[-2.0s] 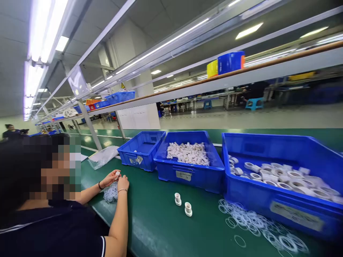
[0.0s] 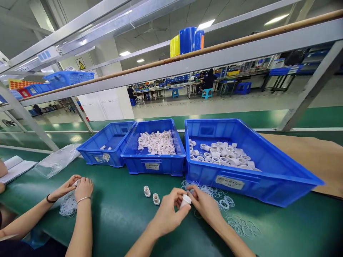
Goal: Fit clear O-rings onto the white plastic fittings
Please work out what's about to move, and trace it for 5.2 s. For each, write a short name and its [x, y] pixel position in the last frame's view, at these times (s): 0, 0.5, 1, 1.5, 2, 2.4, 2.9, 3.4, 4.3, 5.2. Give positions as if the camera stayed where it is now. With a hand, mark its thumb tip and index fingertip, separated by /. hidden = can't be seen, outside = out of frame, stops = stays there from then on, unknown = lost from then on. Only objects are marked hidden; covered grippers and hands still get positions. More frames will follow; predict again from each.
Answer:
white plastic fitting: [185, 202] [184, 209] [184, 206] [185, 207] [184, 209] [185, 206] [186, 209] [187, 217] hidden [130, 189]
white plastic fitting: [147, 191] [147, 191] [147, 191] [147, 191] [147, 191] [147, 191] [147, 191] [147, 191] [147, 191] [162, 193]
clear O-ring: hidden hidden hidden [196, 197] [188, 208] [188, 206] [187, 206] [188, 212] hidden hidden
left hand: [189, 204]/[188, 195] [188, 210]/[188, 204] [187, 207]/[187, 202] [189, 208]/[188, 202] [191, 212]/[189, 205] [188, 208]/[185, 202] [187, 207]/[183, 204] [185, 209]/[184, 209] [134, 192]/[134, 182] [164, 204]/[163, 189]
right hand: [188, 192]/[186, 191] [193, 197]/[192, 196] [196, 197]/[193, 196] [198, 197]/[196, 196] [189, 206]/[191, 213] [191, 204]/[192, 212] [189, 206]/[185, 206] [189, 207]/[188, 213] [194, 198]/[193, 202] [195, 198]/[194, 203]

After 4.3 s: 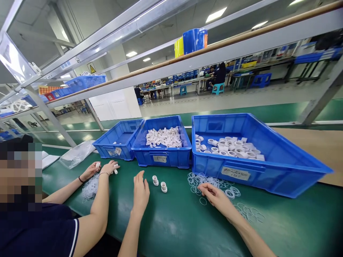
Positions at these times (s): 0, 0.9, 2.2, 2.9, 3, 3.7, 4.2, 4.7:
white plastic fitting: [155, 181] [170, 182] [172, 188] stops
white plastic fitting: hidden hidden hidden [195, 206] [192, 208] [186, 208] [187, 213] [188, 215]
clear O-ring: hidden hidden hidden [203, 184] [199, 188] [189, 208] [187, 208] [188, 211]
left hand: [145, 181]/[145, 172] [172, 191]/[171, 179] [109, 173]/[106, 174] [197, 207]/[191, 203] [196, 210]/[190, 206] [188, 206]/[185, 204] [188, 208]/[185, 207] [185, 210]/[187, 215]
right hand: [200, 186]/[199, 191] [201, 186]/[201, 191] [204, 191]/[204, 194] [204, 187]/[202, 186] [201, 189]/[199, 190] [190, 205]/[193, 215] [188, 207]/[186, 209] [191, 202]/[191, 207]

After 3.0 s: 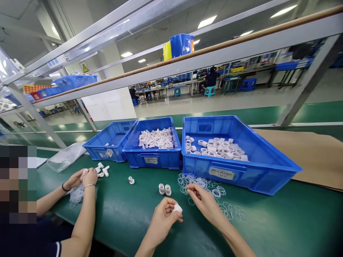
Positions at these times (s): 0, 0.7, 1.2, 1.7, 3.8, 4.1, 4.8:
white plastic fitting: [177, 209] [173, 209] [174, 214] [175, 216] [126, 193] stops
clear O-ring: [187, 188] [176, 209] [174, 210] [175, 213] hidden hidden hidden
left hand: [182, 211]/[178, 207] [175, 208]/[172, 205] [175, 209]/[172, 208] [172, 212]/[174, 217] [164, 136]/[159, 137] [168, 127]/[165, 131] [178, 215]/[173, 199]
right hand: [188, 190]/[187, 190] [177, 206]/[180, 216] [175, 208]/[174, 210] [178, 204]/[178, 208] [194, 189]/[193, 193] [194, 188]/[191, 187] [177, 200]/[177, 206]

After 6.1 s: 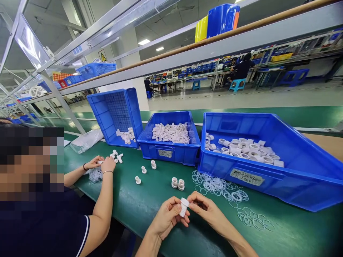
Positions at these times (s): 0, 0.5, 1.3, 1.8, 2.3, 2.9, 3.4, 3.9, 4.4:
white plastic fitting: [184, 207] [136, 160] hidden hidden hidden [137, 167] stops
white plastic fitting: hidden hidden hidden hidden hidden [198, 185] [196, 198] [196, 198] [198, 206]
clear O-ring: hidden hidden hidden hidden hidden [209, 185] [201, 196] [199, 194] [200, 202]
left hand: [182, 205]/[183, 207] [133, 154]/[133, 155] [175, 129]/[172, 128] unknown
right hand: [189, 202]/[186, 205] [194, 192]/[193, 196] [206, 186]/[205, 193] [207, 185]/[207, 193] [211, 188]/[209, 184] [210, 186]/[209, 188] [203, 194]/[203, 200] [200, 195]/[197, 195] [202, 204]/[197, 203]

